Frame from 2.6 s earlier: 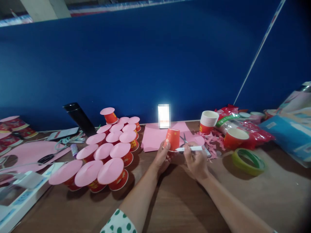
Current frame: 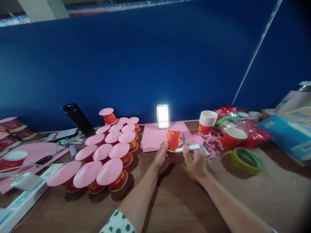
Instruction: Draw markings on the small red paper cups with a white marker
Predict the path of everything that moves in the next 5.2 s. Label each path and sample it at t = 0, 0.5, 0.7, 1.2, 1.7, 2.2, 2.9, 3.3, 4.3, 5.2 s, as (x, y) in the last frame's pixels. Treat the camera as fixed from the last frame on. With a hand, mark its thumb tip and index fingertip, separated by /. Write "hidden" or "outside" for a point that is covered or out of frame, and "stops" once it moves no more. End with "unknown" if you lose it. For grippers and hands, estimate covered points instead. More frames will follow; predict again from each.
small red paper cup with gold print: (173, 140) (174, 141) (173, 141) (171, 140) (173, 140) (172, 140) (167, 137) (163, 136) (161, 137) (171, 138)
white marker: (188, 148) (190, 147) (190, 147) (188, 147) (191, 147) (191, 147) (190, 136) (189, 140) (175, 145) (178, 143)
left hand: (167, 141)/(172, 139) (167, 142)/(173, 141) (167, 141)/(173, 141) (171, 144)/(172, 139) (172, 146)/(174, 141) (172, 145)/(174, 140) (161, 139)/(169, 138) (154, 138)/(165, 138) (152, 139)/(164, 139) (164, 141)/(170, 140)
right hand: (186, 145)/(184, 149) (188, 144)/(185, 148) (188, 145)/(185, 148) (186, 144)/(184, 148) (189, 144)/(186, 147) (189, 144)/(186, 147) (185, 134)/(182, 131) (184, 138)/(183, 134) (172, 144)/(169, 138) (170, 147)/(173, 134)

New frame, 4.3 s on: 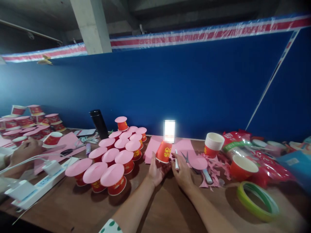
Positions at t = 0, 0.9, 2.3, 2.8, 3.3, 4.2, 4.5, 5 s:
small red paper cup with gold print: (164, 152) (173, 155) (172, 155) (172, 154) (172, 154) (165, 152) stops
left hand: (155, 152)/(167, 154) (165, 156)/(172, 156) (160, 176)/(162, 163) (163, 152)/(170, 153) (162, 154)/(170, 154) (156, 152)/(163, 153) stops
right hand: (173, 161)/(171, 154) (170, 164)/(176, 150) (169, 163)/(176, 150) (170, 162)/(177, 149) (172, 162)/(180, 149) (178, 160)/(177, 160) (177, 161)/(175, 162) (176, 161)/(175, 164)

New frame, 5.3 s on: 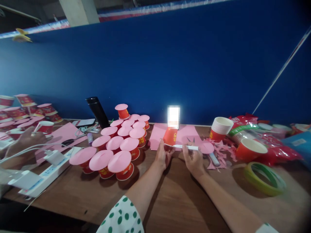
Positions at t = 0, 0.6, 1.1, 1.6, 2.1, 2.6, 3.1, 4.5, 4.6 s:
left hand: (162, 138)/(169, 139) (162, 138)/(169, 139) (162, 138)/(169, 139) (163, 138)/(170, 139) (163, 139)/(170, 139) (163, 138)/(170, 140) (168, 140)/(172, 140) stops

